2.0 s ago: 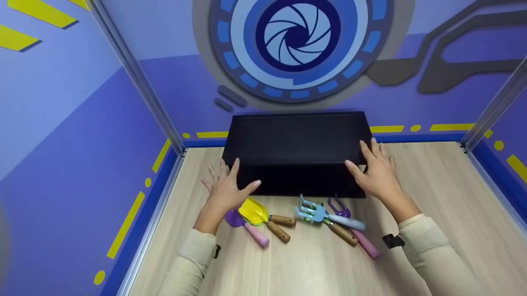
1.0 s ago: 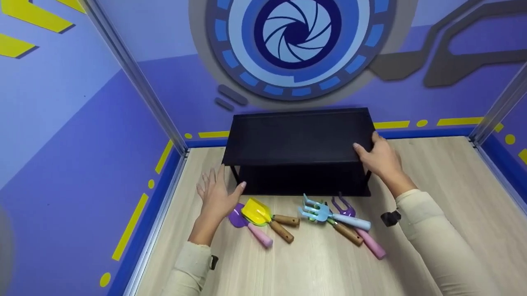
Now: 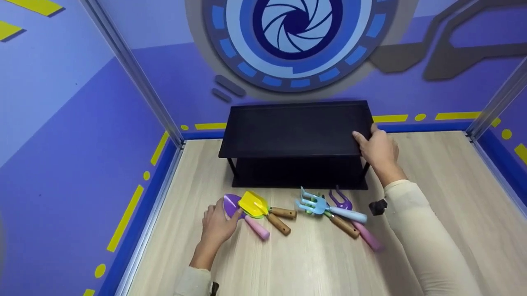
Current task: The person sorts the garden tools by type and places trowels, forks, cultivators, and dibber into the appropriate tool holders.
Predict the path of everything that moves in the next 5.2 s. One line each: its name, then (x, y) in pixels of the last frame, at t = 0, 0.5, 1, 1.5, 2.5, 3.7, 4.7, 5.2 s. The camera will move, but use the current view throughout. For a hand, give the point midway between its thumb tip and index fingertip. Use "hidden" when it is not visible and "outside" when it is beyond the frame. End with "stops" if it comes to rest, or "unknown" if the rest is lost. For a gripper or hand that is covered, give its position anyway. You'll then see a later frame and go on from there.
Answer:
purple trowel with pink handle: (245, 216) (245, 216) (245, 216) (243, 217) (243, 217) (238, 217) (230, 208) (243, 209)
left hand: (235, 207) (247, 233) (257, 232) (259, 229) (253, 228) (248, 231) (241, 221) (248, 224)

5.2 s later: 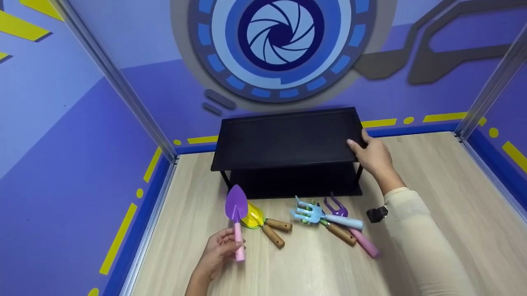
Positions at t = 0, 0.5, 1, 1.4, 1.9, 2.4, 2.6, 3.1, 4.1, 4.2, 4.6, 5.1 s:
purple trowel with pink handle: (237, 222) (240, 221) (242, 209) (242, 196) (240, 187) (246, 186) (245, 183) (240, 173) (244, 157) (245, 155) (248, 148) (251, 143)
left hand: (244, 238) (246, 240) (249, 227) (249, 215) (248, 207) (252, 204) (250, 200) (243, 184) (247, 168) (247, 167) (251, 159) (255, 152)

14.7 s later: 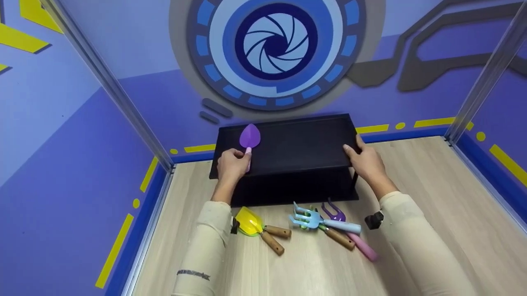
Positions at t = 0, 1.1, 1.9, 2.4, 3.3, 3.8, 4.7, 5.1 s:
left hand: (251, 157) (232, 189) (248, 240) (265, 243) (269, 238) (270, 246) (265, 241) (265, 239)

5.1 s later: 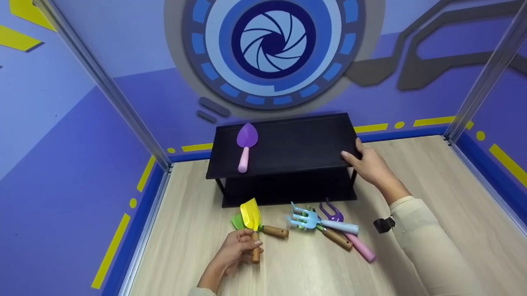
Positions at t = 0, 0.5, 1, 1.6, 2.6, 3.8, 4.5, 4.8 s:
yellow shovel with wooden handle: (254, 230) (265, 227) (274, 223) (274, 212) (275, 208) (280, 178) (283, 169) (286, 167)
left hand: (262, 239) (272, 238) (280, 235) (281, 222) (280, 218) (284, 188) (292, 184) (294, 180)

